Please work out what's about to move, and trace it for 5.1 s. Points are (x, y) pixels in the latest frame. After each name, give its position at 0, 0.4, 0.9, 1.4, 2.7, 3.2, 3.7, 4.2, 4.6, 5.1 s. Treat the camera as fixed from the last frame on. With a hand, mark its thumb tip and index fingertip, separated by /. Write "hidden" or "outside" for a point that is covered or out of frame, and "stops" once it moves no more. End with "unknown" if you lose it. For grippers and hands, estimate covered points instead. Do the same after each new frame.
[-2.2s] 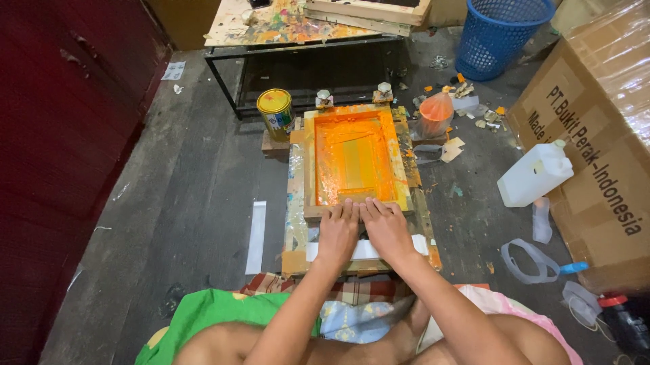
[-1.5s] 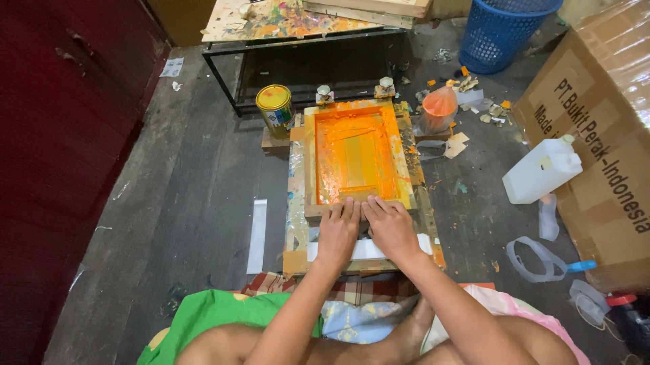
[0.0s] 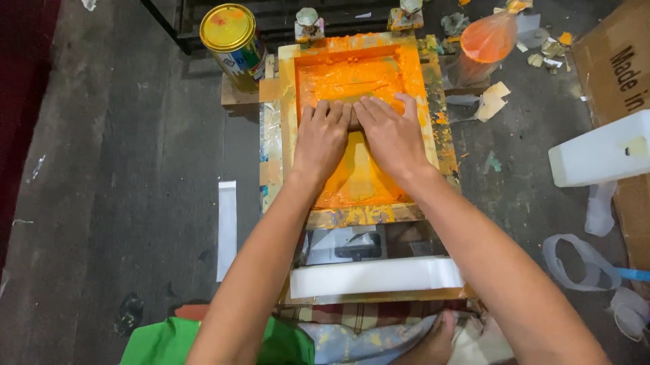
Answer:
wooden squeegee: (353, 115) (359, 155) (367, 207) (374, 209) (371, 206) (372, 209) (371, 209) (371, 201) (361, 135) (357, 120)
left hand: (343, 119)/(347, 103) (345, 161)/(347, 155) (353, 212)/(358, 200) (359, 215)/(365, 213) (362, 231)/(371, 213) (362, 231)/(372, 213) (364, 233)/(370, 216) (361, 209)/(362, 199) (352, 138)/(354, 125) (348, 124)/(351, 111)
right hand: (368, 118)/(356, 103) (375, 159)/(361, 148) (396, 220)/(377, 210) (399, 227)/(377, 206) (383, 232)/(374, 208) (381, 240)/(377, 219) (385, 237)/(374, 216) (390, 212)/(375, 194) (375, 141)/(363, 124) (366, 123)/(357, 111)

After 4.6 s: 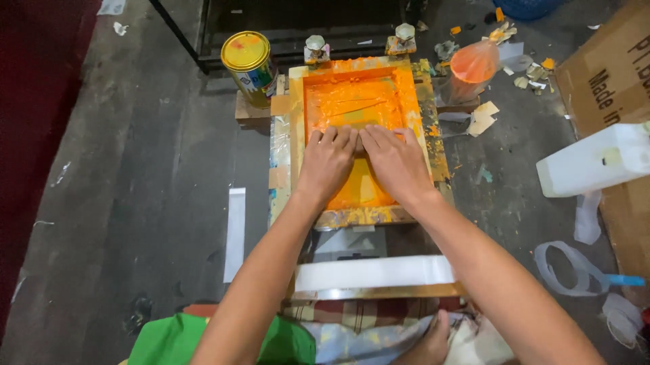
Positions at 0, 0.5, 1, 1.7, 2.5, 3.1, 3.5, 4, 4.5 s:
wooden squeegee: (359, 141) (355, 128) (362, 188) (368, 207) stops
left hand: (350, 144)/(353, 132) (347, 132)/(350, 120) (353, 199)/(353, 193) (355, 213)/(359, 212) (361, 227)/(369, 211) (362, 227)/(369, 206) (360, 228)/(368, 207) (361, 229)/(368, 211) (358, 217)/(363, 201)
right hand: (372, 146)/(361, 131) (364, 131)/(355, 120) (379, 200)/(371, 187) (384, 220)/(372, 210) (384, 227)/(371, 217) (385, 226)/(374, 213) (384, 227)/(373, 215) (380, 229)/(370, 216) (383, 217)/(377, 205)

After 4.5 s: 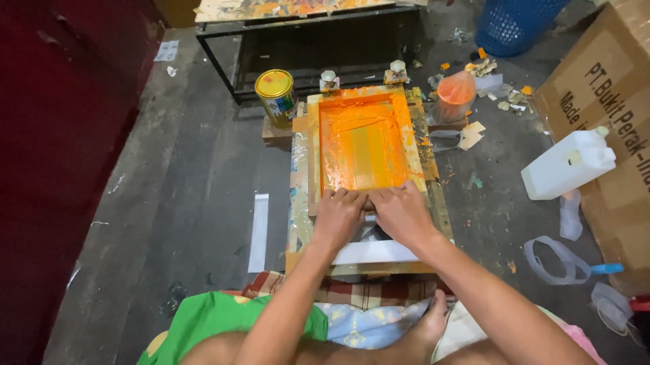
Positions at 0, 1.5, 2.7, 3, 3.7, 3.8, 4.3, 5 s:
wooden squeegee: (368, 199) (365, 182) (370, 196) stops
left hand: (360, 209)/(364, 196) (355, 185)/(355, 187) (365, 210)/(369, 202) (365, 212)/(369, 198) (366, 219)/(368, 196) (366, 218)/(368, 197) (363, 217)/(370, 198) (362, 205)/(368, 190)
right hand: (381, 210)/(376, 199) (377, 189)/(368, 178) (384, 214)/(371, 202) (386, 213)/(372, 199) (386, 214)/(373, 200) (386, 214)/(374, 200) (379, 217)/(373, 199) (379, 202)/(372, 188)

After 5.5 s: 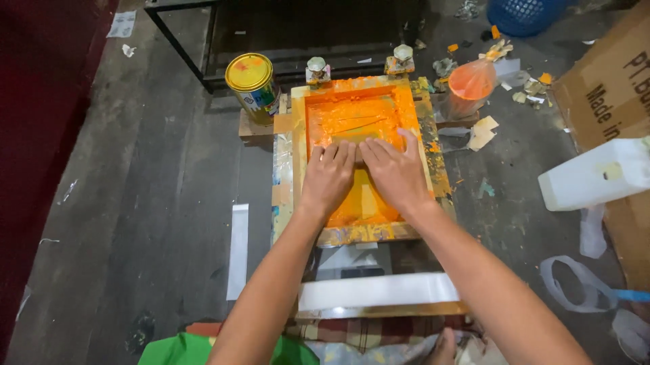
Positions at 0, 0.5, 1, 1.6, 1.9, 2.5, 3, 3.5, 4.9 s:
wooden squeegee: (359, 153) (357, 152) (364, 213) (368, 227) (373, 227) (369, 223) (370, 220) (371, 221) (361, 163)
left hand: (348, 154)/(351, 142) (345, 151)/(347, 148) (355, 216)/(351, 216) (361, 236)/(359, 229) (364, 245)/(369, 236) (364, 253)/(368, 225) (361, 254)/(368, 225) (361, 253)/(368, 226) (351, 168)/(353, 155)
right hand: (370, 153)/(361, 143) (367, 150)/(359, 144) (381, 216)/(374, 212) (391, 237)/(376, 229) (388, 246)/(377, 237) (388, 242)/(373, 229) (388, 242)/(375, 226) (387, 242)/(375, 227) (374, 170)/(364, 153)

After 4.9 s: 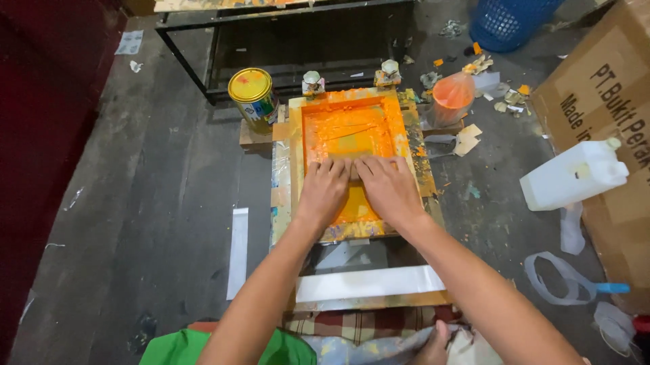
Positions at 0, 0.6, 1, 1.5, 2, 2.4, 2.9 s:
wooden squeegee: (353, 169) (348, 159) (355, 205) (363, 225) (363, 228) (363, 224) (362, 222)
left hand: (344, 175)/(346, 162) (339, 162)/(341, 155) (345, 209)/(343, 206) (351, 232)/(353, 225) (354, 245)/(359, 236) (356, 250)/(359, 231) (358, 257)/(357, 226)
right hand: (365, 176)/(356, 160) (360, 163)/(349, 152) (373, 214)/(357, 199) (381, 244)/(369, 228) (378, 254)/(370, 239) (378, 252)/(367, 235) (379, 247)/(366, 229)

